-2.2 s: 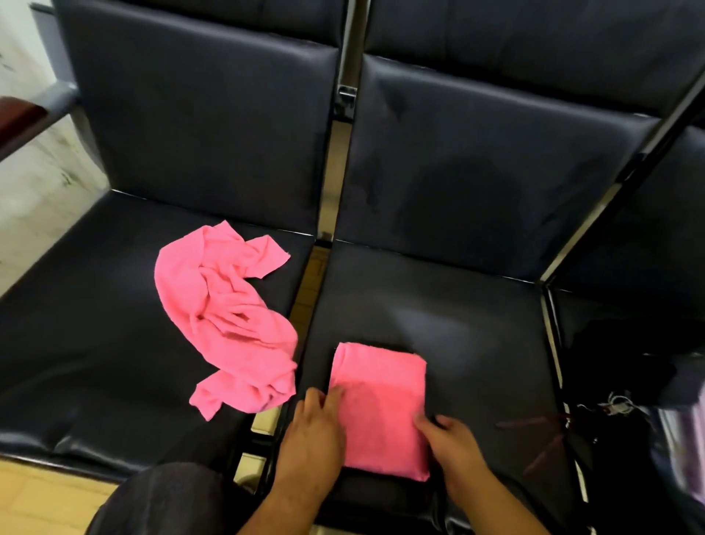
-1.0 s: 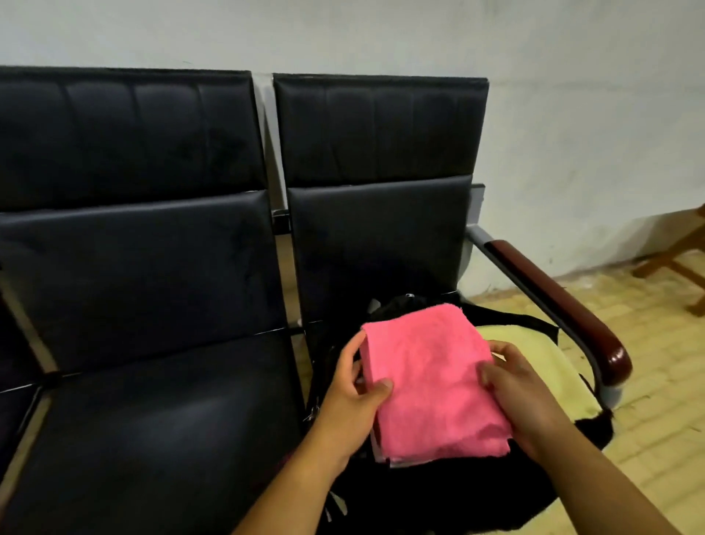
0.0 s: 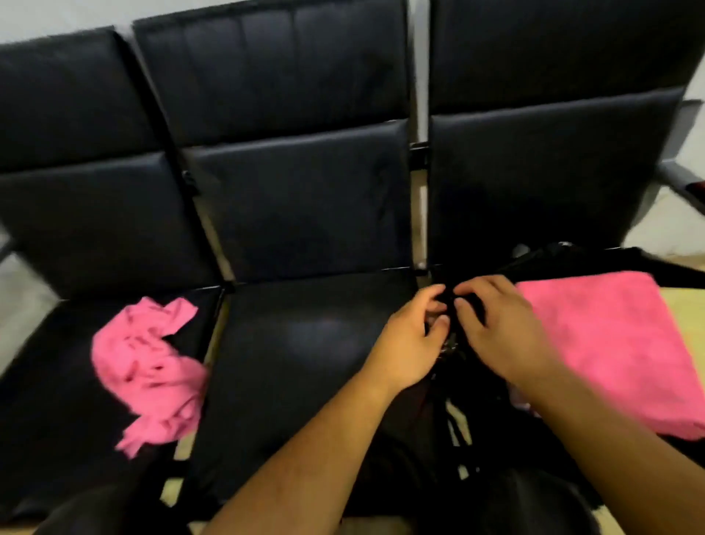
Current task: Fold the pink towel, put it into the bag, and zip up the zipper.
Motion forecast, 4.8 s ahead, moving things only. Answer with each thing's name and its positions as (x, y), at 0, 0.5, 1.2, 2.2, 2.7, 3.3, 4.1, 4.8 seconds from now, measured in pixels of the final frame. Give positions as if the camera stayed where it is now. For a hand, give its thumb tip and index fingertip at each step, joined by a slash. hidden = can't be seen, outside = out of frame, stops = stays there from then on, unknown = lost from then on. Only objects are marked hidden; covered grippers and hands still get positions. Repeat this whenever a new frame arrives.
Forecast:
pink towel: (149, 370) (142, 376) (229, 380) (267, 428) (288, 446) (220, 205) (303, 414) (323, 387)
left hand: (445, 318)/(444, 287) (171, 422)/(146, 401) (141, 358)/(147, 361) (209, 379)/(204, 387) (172, 516)/(178, 499) outside (191, 454)/(161, 484) (240, 344)/(237, 356)
right hand: (462, 304)/(459, 295) (217, 403)/(213, 396) (228, 373)/(202, 373) (247, 394)/(232, 394) (311, 402)/(328, 426) (270, 85)/(247, 72) (358, 442)/(362, 459) (354, 309)/(361, 325)

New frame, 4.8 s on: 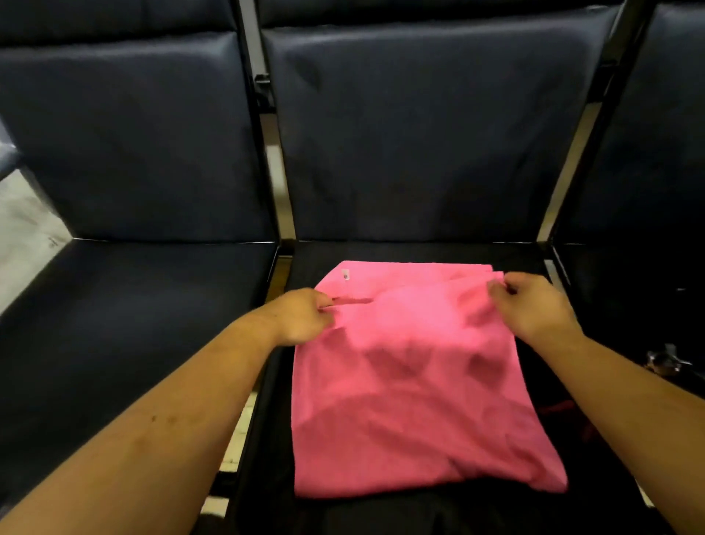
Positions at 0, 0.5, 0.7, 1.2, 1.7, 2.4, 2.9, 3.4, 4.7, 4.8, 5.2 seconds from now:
pink towel: (416, 381) (416, 374) (411, 362) (409, 362) (417, 339) (443, 358) (452, 319) (419, 491) (403, 423) (403, 422) (393, 420)
left hand: (333, 313)/(330, 327) (321, 280)/(326, 277) (317, 264)/(315, 270) (312, 271)/(309, 271) (295, 242)/(304, 244) (220, 217)/(236, 204) (88, 301)/(124, 273) (272, 509)/(278, 506) outside/(427, 492) outside/(428, 500) (369, 429)/(364, 394)
right hand: (494, 285)/(506, 308) (496, 276)/(496, 289) (498, 273)/(503, 292) (479, 275)/(485, 274) (530, 250)/(524, 253) (690, 202)/(658, 206) outside (586, 495)/(586, 504) (510, 460)/(534, 496) (523, 456)/(533, 482) (499, 422)/(499, 427)

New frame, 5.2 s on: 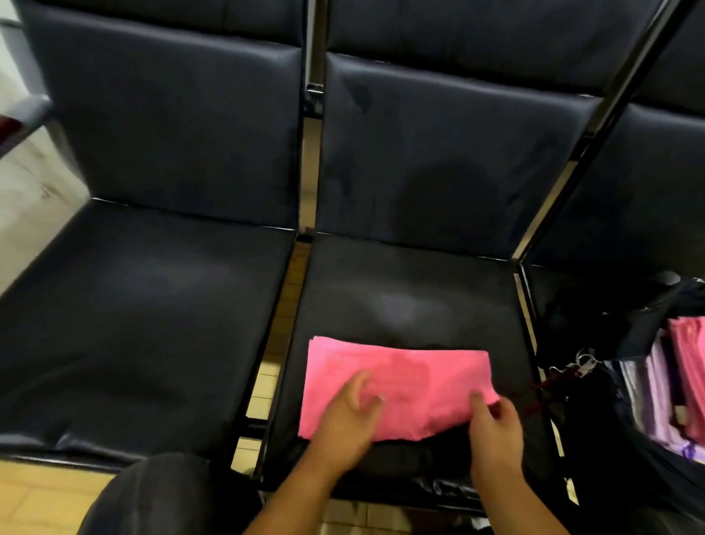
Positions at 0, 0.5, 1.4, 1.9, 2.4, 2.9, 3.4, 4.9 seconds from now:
pink towel: (397, 389) (357, 380) (356, 394) (367, 397) (362, 397) (369, 401) (637, 441) outside
left hand: (380, 395)/(375, 369) (329, 391)/(323, 374) (329, 414)/(330, 374) (342, 426)/(342, 385) (331, 407)/(323, 365) (361, 429)/(351, 378) (539, 378)/(545, 412) outside
right hand: (474, 396)/(473, 399) (328, 445)/(329, 391) (401, 432)/(402, 416) (425, 445)/(411, 422) (400, 475)/(370, 417) (379, 391)/(376, 393) (635, 430)/(603, 390) outside

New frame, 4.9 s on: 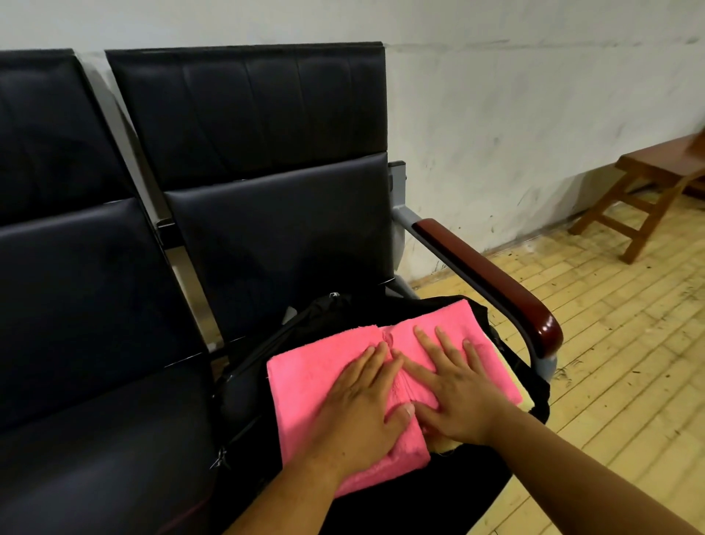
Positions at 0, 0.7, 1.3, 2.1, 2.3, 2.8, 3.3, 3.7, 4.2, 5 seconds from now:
pink towel: (457, 359) (439, 388) stops
black duffel bag: (386, 425) (386, 425) (409, 400) (396, 396) (396, 405) (398, 392) (387, 414) (393, 412) (400, 412) (389, 413)
left hand: (411, 402)/(400, 345) (261, 383)/(274, 334) (246, 364)/(272, 318) (264, 286)/(260, 297) (317, 312)/(317, 301) (385, 239)/(381, 239) (311, 452)/(328, 401) outside/(365, 516) outside outside/(397, 509)
right hand: (408, 403)/(398, 351) (341, 398)/(349, 343) (332, 415)/(345, 348) (327, 408)/(340, 345) (326, 408)/(338, 346) (327, 406)/(339, 344) (359, 425)/(372, 394) (371, 458)/(383, 384) (378, 440)/(380, 387) (443, 486)/(468, 511)

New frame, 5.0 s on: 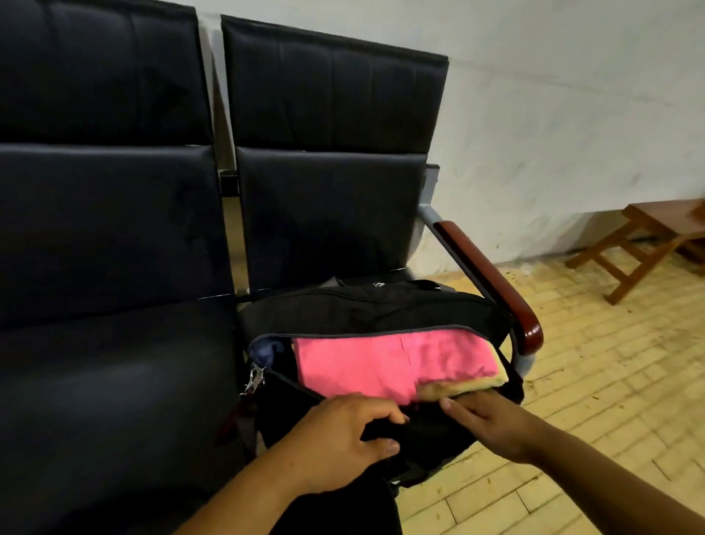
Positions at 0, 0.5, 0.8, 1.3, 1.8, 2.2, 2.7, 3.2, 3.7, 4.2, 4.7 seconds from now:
black duffel bag: (380, 381) (380, 378) (373, 379) (378, 370) (378, 379) (376, 386) (383, 378) (364, 379) (379, 368) (380, 369) (374, 375)
left hand: (398, 441)/(405, 419) (376, 418)/(363, 397) (355, 398)/(352, 376) (242, 361)/(239, 345) (233, 384)/(240, 395) (219, 373)/(215, 391) (241, 370)/(249, 359) (226, 378)/(226, 374) (399, 341)/(393, 320) (375, 329)/(366, 337) (354, 347)/(359, 336)
right hand: (438, 414)/(450, 439) (502, 395)/(507, 401) (508, 373)/(506, 364) (349, 404)/(344, 363) (251, 406)/(241, 378) (216, 397)/(214, 356) (247, 354)/(237, 352) (429, 330)/(407, 322) (482, 315)/(474, 327) (535, 346)/(531, 349) (521, 351)/(518, 348)

